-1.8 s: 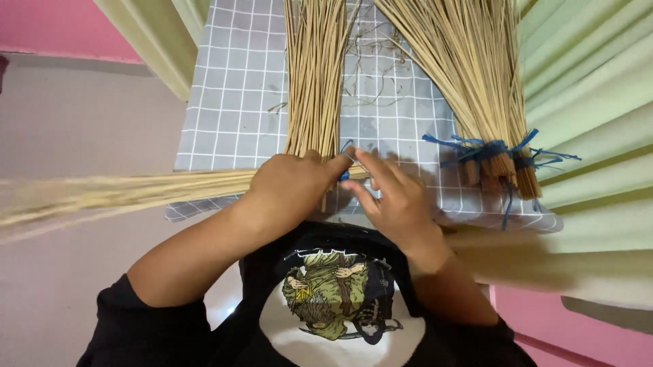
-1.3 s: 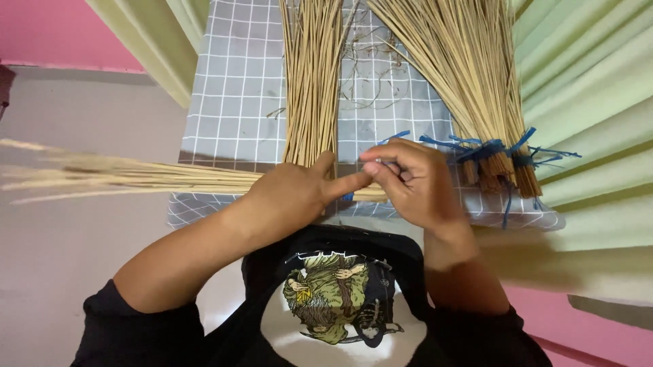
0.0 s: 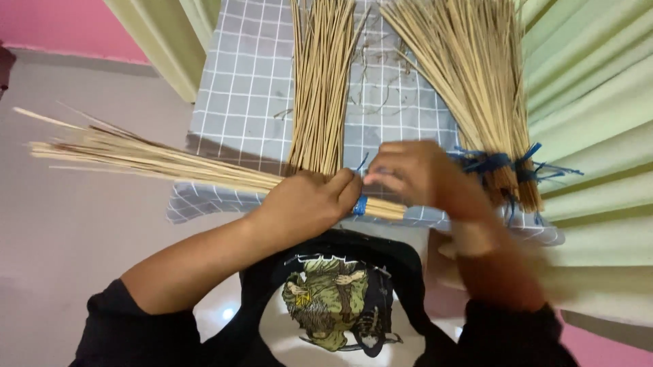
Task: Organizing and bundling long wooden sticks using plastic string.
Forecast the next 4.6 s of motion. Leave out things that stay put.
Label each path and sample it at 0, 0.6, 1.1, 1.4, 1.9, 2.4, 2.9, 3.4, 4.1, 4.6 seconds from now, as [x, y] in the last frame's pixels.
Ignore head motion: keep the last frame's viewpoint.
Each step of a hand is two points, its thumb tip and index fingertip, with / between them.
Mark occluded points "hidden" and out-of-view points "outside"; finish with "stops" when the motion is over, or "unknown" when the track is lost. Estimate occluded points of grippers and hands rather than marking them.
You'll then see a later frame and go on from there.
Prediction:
bundle of wooden sticks tied with blue string: [219, 173] [226, 176] [287, 115] [396, 99] [388, 105] [376, 112] [375, 113] [374, 115] stops
blue plastic string: [360, 205] [352, 185] [388, 209] [420, 194] [392, 197] [373, 201] [368, 201] [375, 197] [364, 206] [367, 210]
left hand: [337, 192]/[347, 180] [330, 180]/[345, 153] [380, 181]/[412, 177] [420, 153]/[470, 170] [369, 206]/[403, 175] [369, 178]/[353, 139] [367, 186]/[336, 136] [378, 199]/[382, 191] [362, 201]/[364, 185] [365, 202]/[372, 195]
right hand: [369, 175]/[374, 175] [351, 187]/[344, 181] [412, 207]/[397, 200] [445, 202]/[442, 211] [390, 195]/[392, 203] [384, 194]/[385, 201] [381, 196]/[380, 184] [379, 195]/[376, 185] [368, 205]/[365, 199] [378, 196]/[372, 197]

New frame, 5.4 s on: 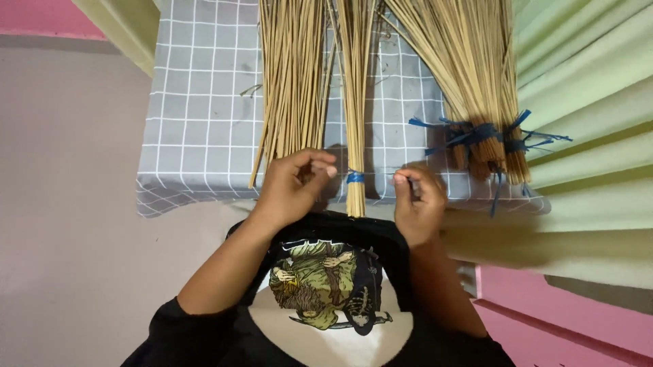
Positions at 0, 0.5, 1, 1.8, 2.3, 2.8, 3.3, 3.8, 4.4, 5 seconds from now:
bundle of wooden sticks tied with blue string: [355, 92] [379, 103] [533, 64] [481, 60] stops
blue plastic string: [355, 177] [394, 206] [527, 161] [502, 130] stops
pile of loose wooden sticks: [294, 71] [294, 71] [294, 71] [290, 68] [278, 48] [281, 57] [280, 61] stops
left hand: [329, 173]/[334, 160] [324, 178]/[328, 162] [301, 167]/[300, 153] [337, 135]/[292, 89] [289, 116]/[264, 90] [285, 134]/[241, 110] [272, 139]/[258, 129] [256, 127]/[249, 132] [254, 122]/[244, 121] [244, 123]/[238, 121]
right hand: [395, 170]/[393, 172] [390, 218]/[401, 168] [520, 181]/[553, 113] [484, 138]/[519, 99] [378, 170]/[386, 148] [352, 157]/[357, 140] stops

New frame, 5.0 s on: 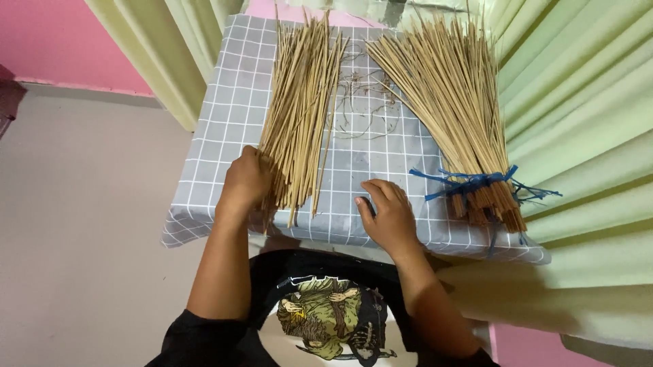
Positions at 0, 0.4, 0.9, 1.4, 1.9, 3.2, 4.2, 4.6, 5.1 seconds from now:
handful of untied wooden sticks: hidden hidden hidden [286, 102] [282, 87] [353, 109] [350, 112] [359, 113] [373, 118]
left hand: [263, 165]/[257, 163] [266, 156]/[257, 165] [275, 162]/[260, 172] [267, 166]/[262, 173] [262, 159]/[261, 159] [338, 186]/[347, 193] [339, 187]/[338, 197] [341, 189]/[341, 198] [341, 189]/[342, 203]
right hand: [358, 199]/[361, 185] [358, 199]/[361, 187] [358, 202]/[360, 188] [357, 201]/[360, 188] [357, 200]/[360, 188] [362, 169]/[353, 180] [393, 161]/[375, 161] [361, 169]/[354, 175] [360, 165]/[357, 157]

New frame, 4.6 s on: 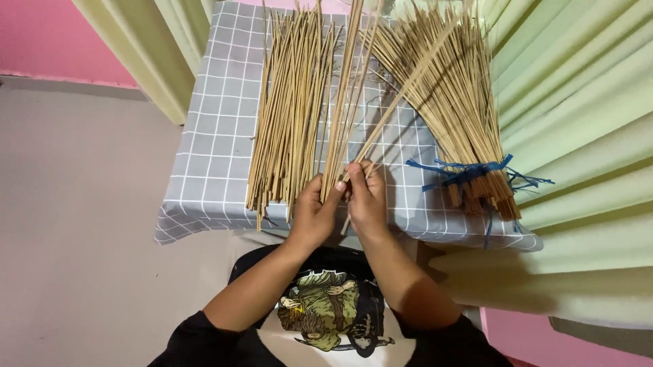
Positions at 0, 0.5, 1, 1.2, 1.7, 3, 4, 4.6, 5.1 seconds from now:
handful of untied wooden sticks: [352, 107] [366, 113] [371, 113] [390, 113] [479, 119] [421, 120] [410, 117] [406, 119] [425, 113]
left hand: [336, 186]/[336, 194] [335, 185]/[337, 199] [335, 184]/[337, 201] [327, 182]/[333, 196] [325, 184]/[333, 197] [331, 186]/[340, 202] [341, 195]/[347, 214] [338, 194]/[338, 210] [318, 185]/[330, 205]
right hand: [355, 165]/[348, 170] [354, 161]/[351, 153] [354, 162]/[348, 160] [374, 155]/[366, 155] [441, 124]/[425, 130] [385, 159]/[371, 161] [350, 173]/[349, 173] [351, 170]/[349, 170] [382, 159]/[375, 162]

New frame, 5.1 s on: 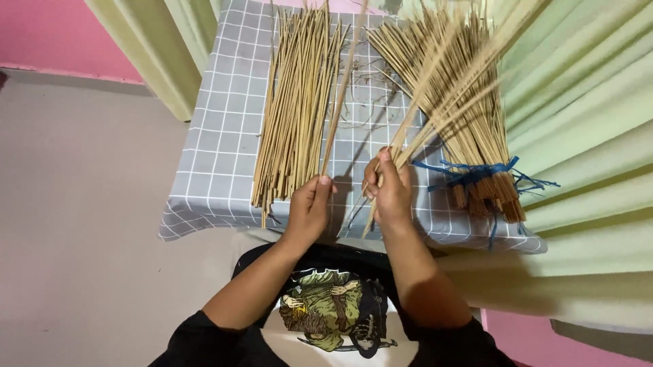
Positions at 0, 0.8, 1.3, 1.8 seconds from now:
handful of untied wooden sticks: [434, 107] [427, 110] [458, 99] [430, 73]
left hand: [323, 178]/[335, 198] [346, 193]/[341, 215] [360, 204]/[348, 197] [270, 156]/[258, 158]
right hand: [388, 153]/[381, 156] [373, 162]/[364, 161] [390, 140]/[380, 138] [379, 143]/[377, 165]

